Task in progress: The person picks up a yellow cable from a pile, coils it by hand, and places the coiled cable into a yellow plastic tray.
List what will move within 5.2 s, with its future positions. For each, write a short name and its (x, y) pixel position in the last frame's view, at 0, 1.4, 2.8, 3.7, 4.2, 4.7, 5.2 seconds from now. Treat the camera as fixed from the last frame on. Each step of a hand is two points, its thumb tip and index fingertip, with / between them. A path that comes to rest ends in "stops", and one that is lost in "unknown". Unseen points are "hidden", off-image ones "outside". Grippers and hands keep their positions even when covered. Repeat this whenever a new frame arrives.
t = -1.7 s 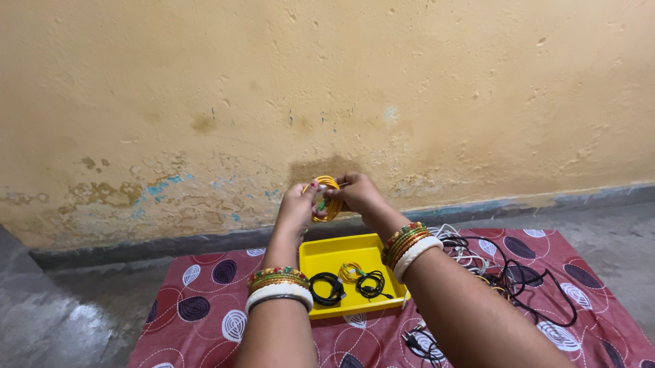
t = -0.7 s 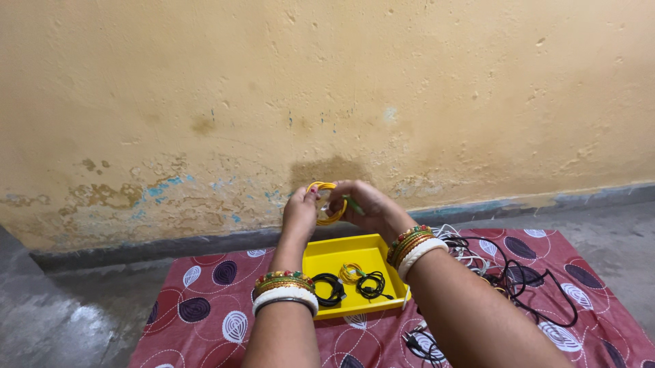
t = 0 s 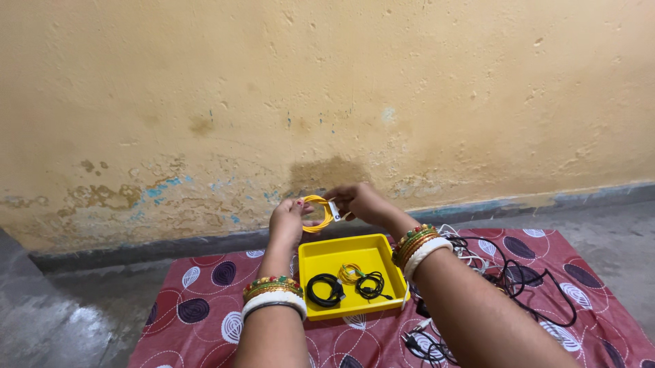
yellow coiled cable with green connectors: (316, 214) (318, 219) (328, 221) (322, 221) (321, 220) (315, 225) (323, 227)
left hand: (298, 200)/(306, 204) (305, 202)/(316, 205) (316, 223)/(315, 227) (318, 219)/(318, 221) (317, 220)/(318, 224) (308, 230)/(305, 225) (313, 211)/(305, 224)
right hand: (347, 210)/(327, 200) (329, 217)/(332, 217) (338, 218)/(344, 220) (331, 219)/(337, 223) (332, 218)/(337, 222) (328, 222)/(333, 225) (334, 222)/(339, 223)

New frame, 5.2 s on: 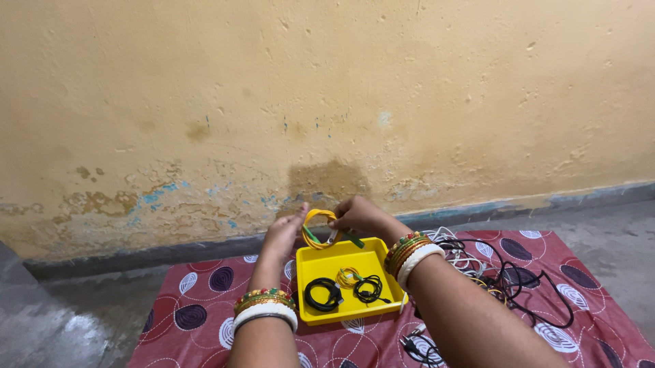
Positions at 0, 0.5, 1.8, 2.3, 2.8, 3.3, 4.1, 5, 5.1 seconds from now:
yellow coiled cable with green connectors: (320, 229) (319, 233) (323, 221) (319, 220) (320, 220) (332, 205) (344, 215) (336, 227) (335, 230)
left hand: (310, 213)/(302, 227) (315, 221)/(320, 215) (313, 220)/(312, 222) (312, 219)/(311, 224) (315, 221)/(302, 215) (316, 211)/(321, 214) (323, 219)/(327, 220) (324, 232)/(317, 229) (324, 230)/(317, 228)
right hand: (332, 224)/(336, 225) (327, 228)/(329, 222) (333, 217)/(335, 215) (331, 216)/(333, 218) (330, 219)/(331, 216) (341, 208)/(347, 205) (351, 215)/(359, 215) (345, 222)/(348, 220) (343, 224)/(346, 223)

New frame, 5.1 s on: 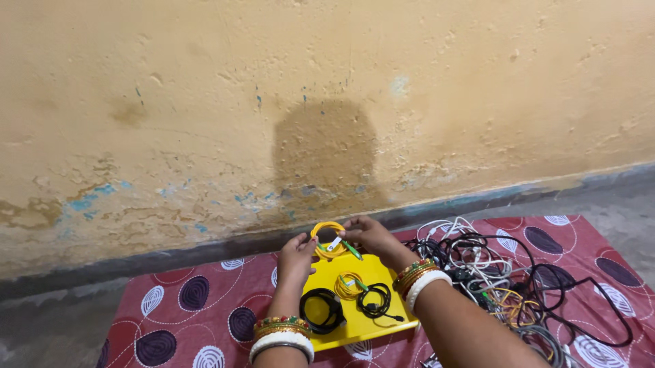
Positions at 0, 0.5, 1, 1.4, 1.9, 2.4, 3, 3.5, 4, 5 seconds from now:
yellow coiled cable with green connectors: (329, 239) (325, 244) (323, 241) (318, 248) (312, 258) (311, 268) (308, 278) stops
left hand: (314, 240)/(306, 235) (317, 243)/(312, 239) (314, 244)/(310, 240) (308, 245)/(307, 248) (300, 264)/(305, 265) (301, 278)/(297, 278) (307, 290)/(309, 287) (312, 292)/(317, 292) (321, 275)/(319, 273) (425, 270)/(431, 271)
right hand: (339, 233)/(343, 230) (344, 239)/(342, 243) (342, 242)/(337, 246) (331, 252)/(326, 252) (324, 262)/(322, 261) (323, 270)/(329, 267) (317, 279)/(325, 277) (325, 280)/(331, 278) (326, 277)/(329, 274) (428, 272)/(429, 271)

